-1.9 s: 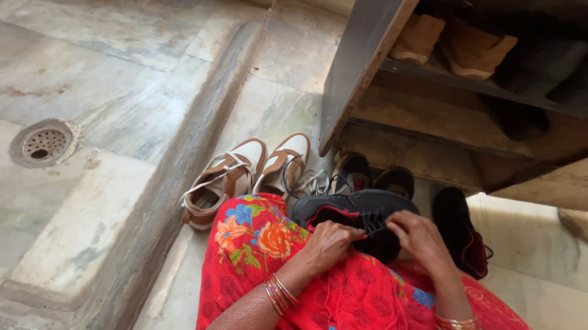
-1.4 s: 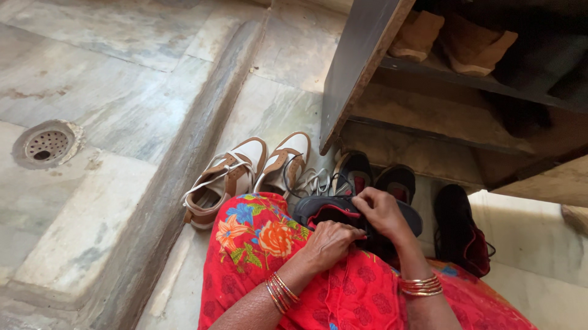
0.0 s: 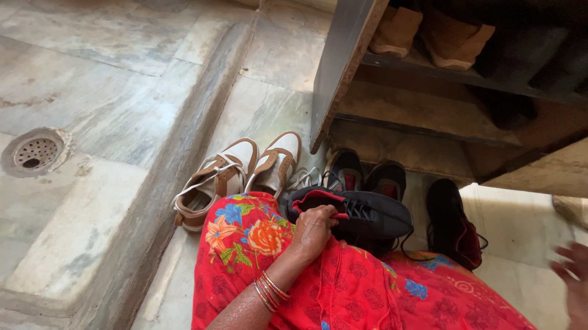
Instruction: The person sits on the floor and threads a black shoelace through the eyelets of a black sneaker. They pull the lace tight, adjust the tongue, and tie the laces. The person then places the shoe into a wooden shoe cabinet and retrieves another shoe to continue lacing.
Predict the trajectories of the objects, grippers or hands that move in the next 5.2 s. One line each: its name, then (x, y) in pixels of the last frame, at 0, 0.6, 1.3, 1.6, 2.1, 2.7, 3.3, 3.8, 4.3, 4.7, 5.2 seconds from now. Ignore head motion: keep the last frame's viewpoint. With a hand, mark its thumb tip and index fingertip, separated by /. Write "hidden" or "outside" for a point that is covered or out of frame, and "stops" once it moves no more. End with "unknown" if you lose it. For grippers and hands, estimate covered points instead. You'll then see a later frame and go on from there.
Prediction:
black sneaker with red lining: (351, 214) (350, 213) (353, 215) (351, 215) (353, 206) (352, 201) (354, 199) (346, 200) (347, 202) (341, 204) (342, 206)
black shoelace: (377, 217) (374, 215) (373, 216) (373, 216) (394, 208) (422, 219) (390, 202) (356, 191) (355, 192) (341, 187) (344, 187)
left hand: (334, 221)/(336, 213) (334, 222)/(337, 214) (333, 224)/(338, 214) (332, 223)/(337, 215) (326, 204)/(335, 196) (327, 201)/(333, 194) (331, 197)/(332, 188) (332, 189)/(330, 185) (333, 199)/(333, 190) (333, 203)/(334, 194) (329, 200)/(329, 191)
right hand: (580, 257)/(571, 253) (397, 216)/(397, 219) (543, 288)/(540, 288) (462, 257)/(460, 251) (438, 241)/(434, 245) (539, 270)/(534, 268) (459, 178)/(457, 177) (369, 201)/(366, 198) (370, 201)/(366, 198) (350, 193)/(344, 188) (353, 192)/(353, 189)

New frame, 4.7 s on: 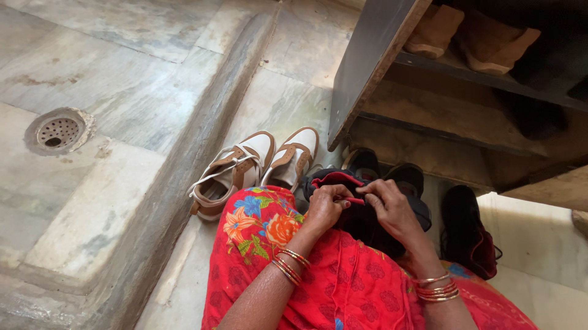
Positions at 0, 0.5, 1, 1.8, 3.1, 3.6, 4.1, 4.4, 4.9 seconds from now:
black sneaker with red lining: (358, 205) (359, 207) (360, 207) (359, 207) (359, 209) (355, 195) (354, 198) (361, 196) (364, 191)
black shoelace: (363, 188) (365, 188) (361, 183) (353, 194) (349, 199) (345, 201) (347, 200) (364, 197) (395, 234)
left hand: (349, 203)/(351, 194) (344, 200)/(346, 190) (346, 201)/(347, 194) (345, 199)/(345, 192) (347, 201)/(346, 195) (341, 197)/(344, 194) (344, 201)/(349, 192) (348, 192)/(344, 189) (346, 193)/(340, 189)
right hand: (369, 195)/(363, 189) (372, 193)/(372, 191) (367, 194)/(359, 190) (364, 199)/(355, 193) (360, 200)/(352, 192) (351, 207)/(347, 202) (356, 202)/(353, 197) (380, 203)/(379, 204) (522, 310)/(526, 307)

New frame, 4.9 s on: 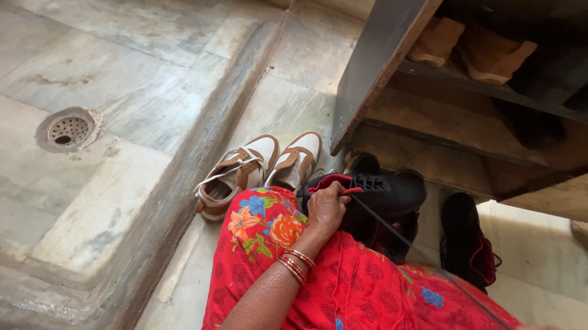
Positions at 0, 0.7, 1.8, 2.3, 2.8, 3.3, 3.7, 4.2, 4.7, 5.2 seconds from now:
black sneaker with red lining: (366, 193) (365, 196) (370, 201) (373, 200) (369, 199) (369, 210) (364, 212) (359, 213) stops
black shoelace: (395, 232) (373, 198) (385, 229) (397, 229) (407, 230) (375, 204) (364, 200) (355, 192) stops
left hand: (348, 195)/(342, 191) (347, 200)/(347, 194) (353, 212)/(350, 206) (344, 184)/(346, 176) (344, 179)/(342, 174) (343, 183)/(340, 181) (347, 187)/(344, 185) (342, 188)/(342, 187) (344, 189)/(342, 188) (348, 188)/(345, 187)
right hand: (519, 310)/(523, 307) (371, 207)/(367, 207) (432, 272)/(430, 267) unknown

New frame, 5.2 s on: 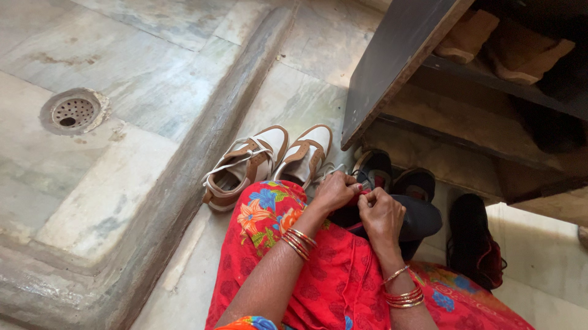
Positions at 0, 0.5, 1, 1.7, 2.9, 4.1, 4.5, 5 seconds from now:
black sneaker with red lining: (369, 215) (373, 217) (381, 221) (387, 221) (389, 219) (392, 200) (380, 199) (380, 199)
black shoelace: (362, 191) (360, 187) (337, 183) (375, 206) (379, 223) (399, 189) (381, 186) (383, 186)
left hand: (359, 187)/(356, 186) (354, 178)/(351, 183) (250, 125)/(250, 126) (332, 183)/(343, 173) (354, 193)/(353, 191) (381, 190)/(377, 192) (362, 196)/(356, 195) (358, 185)/(352, 195)
right hand: (362, 195)/(368, 201) (377, 197)/(379, 195) (407, 211)/(404, 204) (368, 235)/(376, 234) (386, 262)/(382, 263) (424, 210)/(417, 216) (402, 222)/(398, 224) (412, 218)/(407, 223)

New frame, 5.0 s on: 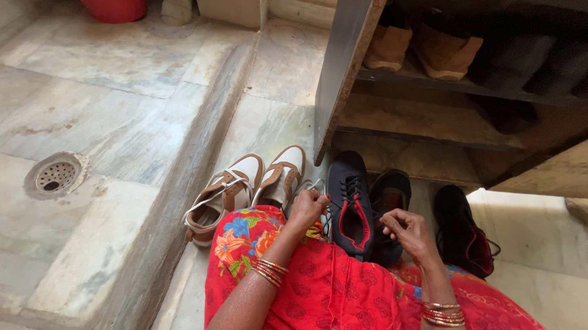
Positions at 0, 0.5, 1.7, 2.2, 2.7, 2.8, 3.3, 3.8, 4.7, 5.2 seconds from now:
left hand: (327, 195)/(325, 205) (335, 195)/(336, 203) (343, 195)/(344, 187) (345, 201)/(344, 186) (343, 199)/(345, 195) (340, 195)/(341, 193) (339, 194)/(339, 192) (344, 201)/(340, 198) (342, 199)/(339, 200) (342, 185)/(335, 184)
right hand: (383, 217)/(380, 223) (383, 209)/(378, 212) (360, 197)/(364, 190) (353, 200)/(351, 194) (349, 202)/(353, 197) (347, 202)/(353, 196) (346, 200)/(344, 192) (349, 205)/(350, 200) (346, 208)/(351, 207) (359, 215)/(367, 220)

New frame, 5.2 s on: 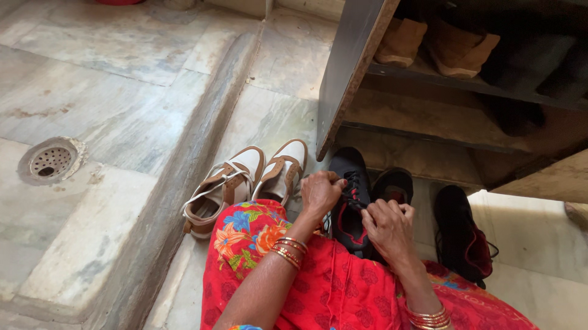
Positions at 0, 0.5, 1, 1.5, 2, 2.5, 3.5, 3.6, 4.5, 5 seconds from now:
black sneaker with red lining: (350, 200) (350, 200) (350, 200) (350, 200) (350, 200) (350, 200) (355, 196) (363, 193) (570, 56) outside
black shoelace: (352, 194) (350, 193) (349, 193) (351, 193) (353, 189) (352, 189) (355, 180) (364, 175) outside outside
left hand: (346, 181)/(339, 179) (337, 179)/(333, 177) (324, 203)/(326, 196) (327, 196)/(322, 188) (337, 192)/(336, 192) (343, 201)/(342, 198) (351, 225)/(333, 199) (359, 226)/(339, 190) (526, 188)/(489, 65) outside
right hand: (363, 211)/(370, 217) (376, 228)/(382, 230) (373, 213)/(372, 207) (384, 203)/(383, 200) (379, 199)/(375, 199) (376, 201)/(373, 200) (372, 219)/(368, 207) (378, 220)/(377, 201) outside/(553, 112) outside

